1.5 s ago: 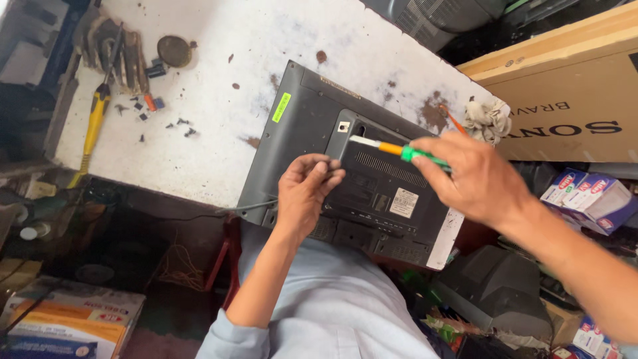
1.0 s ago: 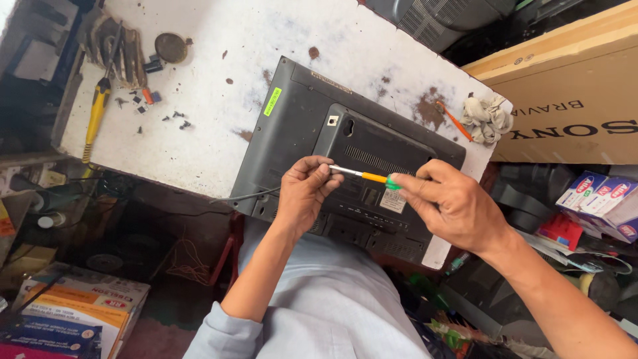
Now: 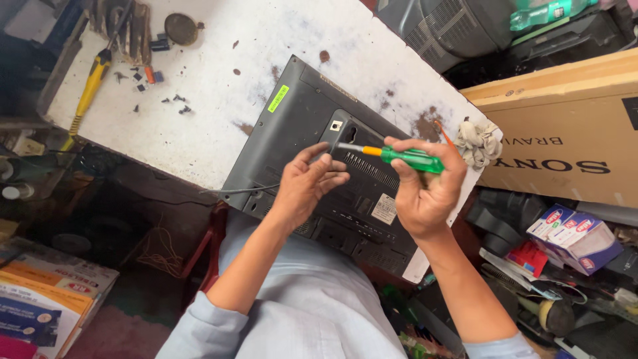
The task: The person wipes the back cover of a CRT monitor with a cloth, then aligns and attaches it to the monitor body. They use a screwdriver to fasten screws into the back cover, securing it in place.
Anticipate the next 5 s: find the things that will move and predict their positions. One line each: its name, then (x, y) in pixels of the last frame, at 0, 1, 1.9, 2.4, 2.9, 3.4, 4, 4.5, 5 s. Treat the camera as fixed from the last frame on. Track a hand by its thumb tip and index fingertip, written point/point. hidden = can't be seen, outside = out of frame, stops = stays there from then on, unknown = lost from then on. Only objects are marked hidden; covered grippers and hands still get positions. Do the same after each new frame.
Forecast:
green and yellow screwdriver: (388, 154) (372, 130) (368, 124) (366, 123) (379, 127) (392, 119) (369, 124) (378, 133) (404, 122)
left hand: (325, 158)/(329, 147) (244, 179)/(251, 170) (243, 182)/(250, 174) (242, 181)/(248, 173) (258, 179)/(266, 171) (386, 109)/(403, 108) (374, 123)/(385, 124) (377, 131)/(383, 122) (378, 114)/(389, 119)
right hand: (395, 160)/(425, 144) (373, 132)/(390, 118) (370, 125)/(383, 112) (365, 125)/(379, 112) (384, 119)/(400, 115) (406, 129)/(416, 99) (379, 123)/(401, 126) (385, 127)/(404, 133) (417, 132)/(421, 113)

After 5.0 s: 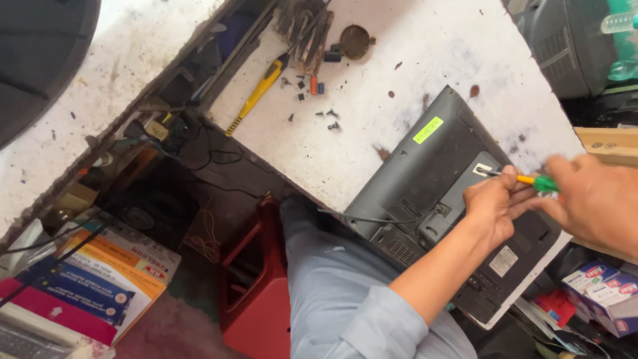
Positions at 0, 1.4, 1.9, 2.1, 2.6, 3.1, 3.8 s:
green and yellow screwdriver: (531, 181) (510, 184) (541, 300) (506, 340) outside (508, 336) (479, 276)
small black screw: (291, 117) (291, 117) (409, 228) (447, 264) (525, 338) (477, 301) (447, 276)
left hand: (508, 167)/(518, 175) (282, 133)/(265, 120) (339, 182)/(344, 180) (448, 268)/(452, 266) (482, 305)/(483, 305) (448, 273)/(452, 271) (434, 237)/(442, 230)
right hand: (546, 196)/(555, 176) (518, 199)/(522, 190) (541, 318)/(543, 301) (506, 357)/(510, 334) outside/(523, 358) (520, 354)/(523, 342) (492, 289)/(500, 283)

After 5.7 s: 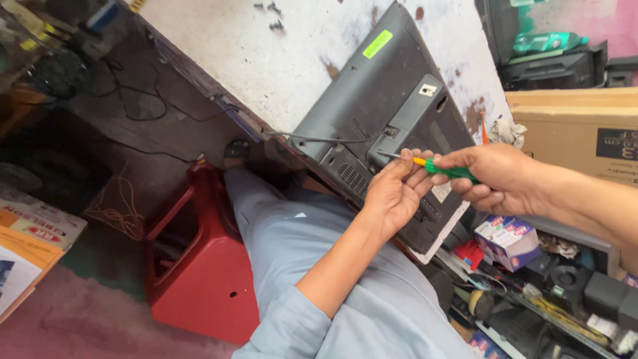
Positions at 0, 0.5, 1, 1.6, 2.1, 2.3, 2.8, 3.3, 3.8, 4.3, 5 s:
green and yellow screwdriver: (429, 165) (430, 158) (409, 150) (438, 191) (480, 283) (478, 297) (492, 295) (513, 279) (499, 259) (499, 264) (460, 236)
small black screw: hidden hidden hidden hidden (430, 247) (438, 270) (444, 273) (484, 272) hidden hidden hidden
left hand: (403, 154)/(415, 158) (353, 150)/(359, 154) (239, 8)/outside (322, 149)/(320, 145) (425, 251)/(425, 246) (437, 266)/(438, 264) (442, 271)/(442, 269) (439, 257)/(436, 247) (423, 259)/(421, 251) (406, 258)/(403, 251) (250, 85)/(242, 71)
right hand: (435, 173)/(446, 186) (428, 156)/(440, 164) (413, 159)/(424, 171) (451, 205)/(441, 190) (487, 295)/(482, 278) (487, 307)/(479, 291) (499, 299)/(502, 285) (517, 283)/(539, 279) (496, 263)/(517, 258) (497, 263)/(521, 249) (476, 244)/(480, 237)

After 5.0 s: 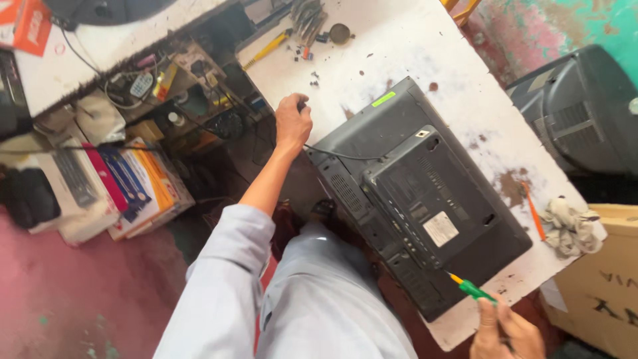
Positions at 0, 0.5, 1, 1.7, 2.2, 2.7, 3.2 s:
green and yellow screwdriver: (468, 287) (475, 288) (490, 291) (486, 302) (484, 298) (487, 297) (481, 300)
left hand: (306, 108)/(304, 99) (308, 95)/(308, 92) (304, 147)/(299, 145) (343, 272)/(345, 267) (398, 276)/(400, 275) (395, 271)/(397, 271) (409, 279)/(409, 274)
right hand: (486, 303)/(493, 297) (494, 302)/(502, 319) (493, 297)/(515, 319) (489, 299)/(507, 311) (486, 297)/(507, 308) (486, 286)/(506, 300) (470, 305)/(491, 308)

